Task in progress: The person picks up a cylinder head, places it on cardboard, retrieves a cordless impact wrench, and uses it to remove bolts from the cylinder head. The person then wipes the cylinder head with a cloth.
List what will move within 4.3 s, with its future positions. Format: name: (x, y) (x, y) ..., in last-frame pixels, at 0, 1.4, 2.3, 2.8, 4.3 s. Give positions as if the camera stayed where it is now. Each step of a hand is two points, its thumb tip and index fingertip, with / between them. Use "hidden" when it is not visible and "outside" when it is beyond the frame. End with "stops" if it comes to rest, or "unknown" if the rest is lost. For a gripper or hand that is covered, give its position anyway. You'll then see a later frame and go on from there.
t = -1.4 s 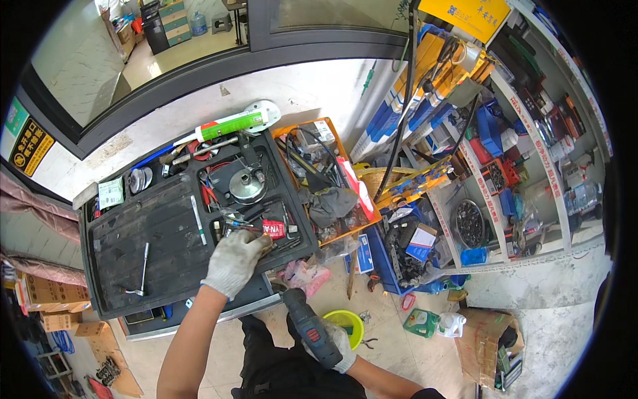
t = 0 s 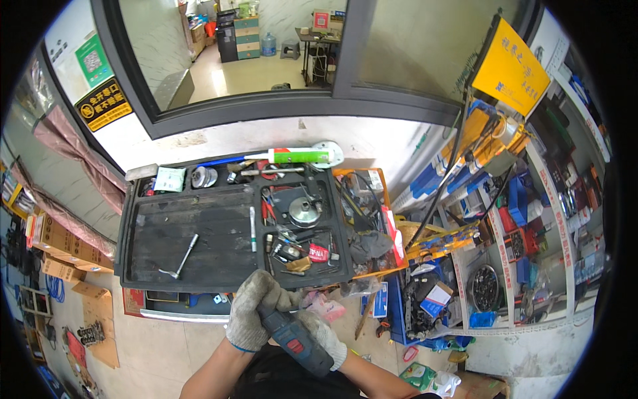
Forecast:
blue-gray cordless drill driver: (295, 340) (232, 336) (242, 342) (251, 347) (242, 307)
left hand: (258, 274)/(268, 289) (176, 311)/(216, 279) (213, 326)/(218, 310) (218, 342)/(224, 323) (213, 285)/(215, 272)
right hand: (287, 340)/(286, 325) (244, 339)/(242, 315) (246, 344)/(237, 319) (257, 338)/(244, 316) (221, 331)/(221, 329)

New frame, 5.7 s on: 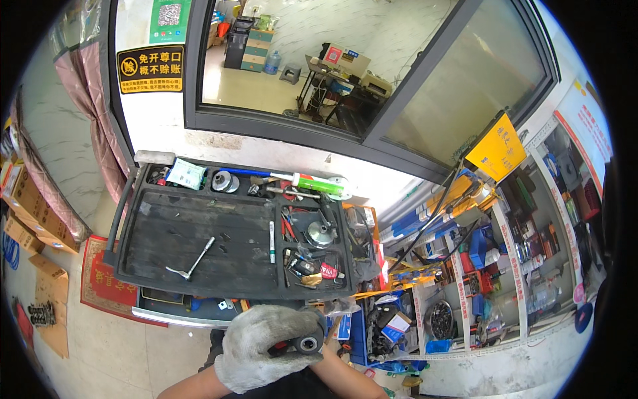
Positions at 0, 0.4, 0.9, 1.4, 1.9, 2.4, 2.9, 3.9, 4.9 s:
blue-gray cordless drill driver: (302, 340) (307, 349) (309, 339) (297, 341) (305, 340) (249, 327) (167, 354) (148, 339) (150, 341)
long screwdriver with black and red handle: hidden hidden hidden hidden hidden hidden hidden (253, 340) (242, 333)
tool cart drawer with silver handle: (214, 310) (214, 310) (214, 310) (214, 310) (214, 310) (214, 310) (220, 311) (215, 329) (215, 329)
left hand: (314, 359)/(311, 326) (318, 364)/(318, 333) (326, 355)/(317, 321) (314, 361)/(306, 322) (307, 365)/(308, 328) (231, 322)/(235, 298) (150, 339)/(148, 333) (149, 328)/(147, 322) (175, 367)/(169, 354)
right hand: (261, 324)/(265, 307) (255, 327)/(260, 307) (249, 332)/(255, 307) (257, 332)/(255, 304) (276, 346)/(266, 315) (237, 351)/(236, 325) (258, 329)/(262, 318) (247, 346)/(252, 341) (225, 346)/(228, 329)

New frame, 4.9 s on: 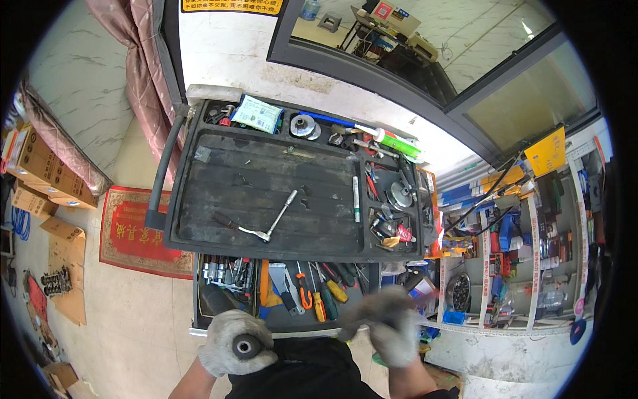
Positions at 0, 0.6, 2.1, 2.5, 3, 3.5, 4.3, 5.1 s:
blue-gray cordless drill driver: (234, 329) (258, 328) (248, 328) (246, 329) (250, 328) (255, 321) (312, 311) (350, 307)
long screwdriver with black and red handle: (379, 311) (405, 378) (397, 381) (396, 384) (393, 334) (294, 305) hidden hidden
left hand: (270, 355)/(264, 342) (305, 367)/(293, 347) (292, 358)/(281, 343) (300, 361)/(283, 347) (293, 355)/(280, 341) (202, 295)/(234, 293) (259, 250)/(285, 254) (217, 240)/(214, 230)
right hand: (357, 328)/(361, 308) (375, 396)/(396, 371) (413, 398)/(420, 376) outside/(411, 386) (362, 330)/(365, 319) (296, 322)/(299, 299) (287, 331)/(294, 304) (330, 320)/(342, 297)

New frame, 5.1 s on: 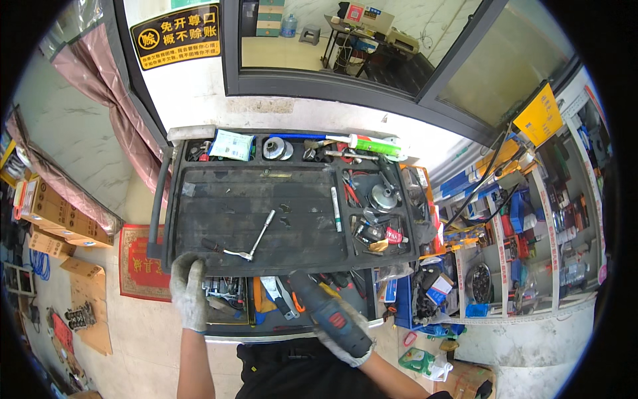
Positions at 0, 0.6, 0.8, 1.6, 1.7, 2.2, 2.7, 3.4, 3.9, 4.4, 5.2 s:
blue-gray cordless drill driver: (331, 315) (409, 298) (415, 298) (420, 286) (427, 286) (425, 296) (424, 299) (420, 293) (411, 293) (409, 296) (382, 318)
metal socket adapter bit: hidden hidden hidden hidden hidden hidden (366, 241) (405, 260) (396, 259) (372, 265) hidden
tool cart drawer with silver handle: (279, 304) (279, 304) (279, 304) (285, 286) (286, 287) (260, 288) stops
left hand: (196, 263)/(195, 255) (254, 258)/(248, 250) (244, 252)/(240, 246) (288, 292)/(284, 290) (291, 291)/(288, 288) (360, 251)/(359, 245) (357, 250)/(364, 248) (401, 268)/(407, 245) (400, 265)/(387, 247) (368, 263)/(365, 251) (350, 262)/(360, 272)
right hand: (311, 329)/(322, 306) (387, 305)/(390, 298) (394, 304)/(394, 302) (405, 297)/(405, 291) (413, 294)/(413, 288) (413, 304)/(414, 297) (413, 310)/(415, 303) (409, 309)/(408, 296) (406, 317)/(402, 299) (401, 318)/(402, 296) (380, 322)/(378, 299)

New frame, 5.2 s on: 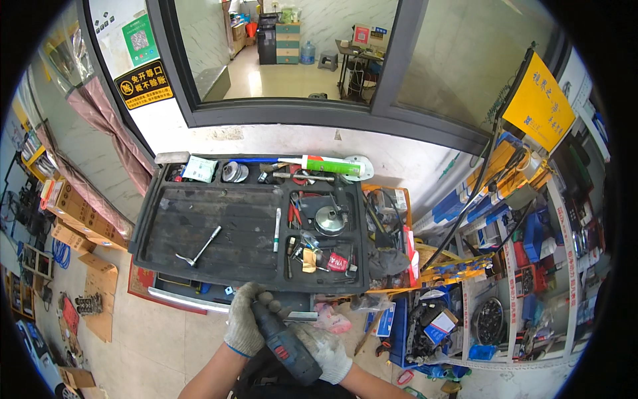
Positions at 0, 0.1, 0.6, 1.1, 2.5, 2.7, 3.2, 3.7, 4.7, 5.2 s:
blue-gray cordless drill driver: (285, 345) (284, 353) (284, 362) (277, 357) (230, 338) (233, 314) (246, 314) (248, 317) (234, 321) (216, 321)
metal socket adapter bit: hidden hidden hidden hidden (214, 258) (227, 238) (240, 239) (239, 241) (222, 242) (195, 242)
left hand: (251, 278)/(261, 290) (232, 277)/(247, 300) (234, 282)/(249, 304) (226, 282)/(235, 304) (204, 332)/(246, 307) (229, 297)/(250, 285) (244, 300)/(263, 280) (254, 308)/(269, 275) (240, 314)/(263, 279) (220, 318)/(237, 274)
right hand: (292, 351)/(290, 326) (288, 354)/(283, 325) (278, 368)/(275, 346) (284, 363)/(280, 334) (225, 332)/(233, 305) (241, 312)/(250, 286) (248, 311)/(264, 293) (266, 310)/(270, 297) (246, 312)/(250, 291) (231, 314)/(238, 291)

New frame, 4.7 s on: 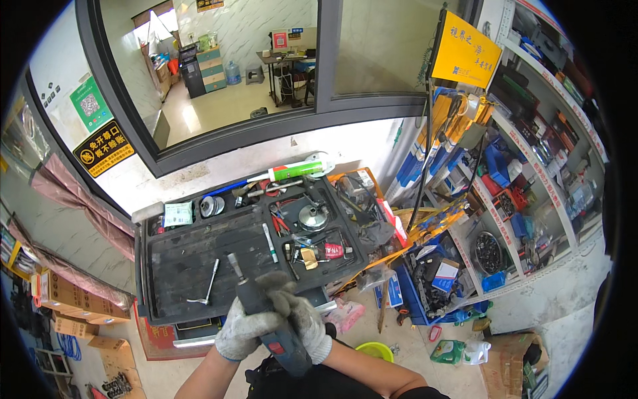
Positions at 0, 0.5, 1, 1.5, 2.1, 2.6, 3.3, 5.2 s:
blue-gray cordless drill driver: (273, 329) (259, 335) (273, 355) (276, 362) (272, 353) (275, 351) (317, 325) (98, 358)
chrome ratchet wrench with extension: (209, 291) (209, 291) (209, 291) (209, 291) (209, 291) (209, 291) (210, 286) outside
metal socket adapter bit: (235, 265) (213, 273) hidden hidden (248, 328) (252, 328) (275, 277) (97, 367)
left hand: (281, 315)/(284, 281) (265, 327)/(261, 285) (204, 292)/(233, 315) (221, 286)/(232, 315) (282, 358)/(269, 319) (291, 359)/(281, 329) (217, 295)/(207, 291) outside
right hand: (278, 319)/(274, 299) (267, 326)/(264, 302) (285, 340)/(279, 328) (285, 346)/(278, 334) (292, 337)/(287, 330) (293, 336)/(290, 330) (306, 336)/(306, 322) (104, 369)/(104, 366)

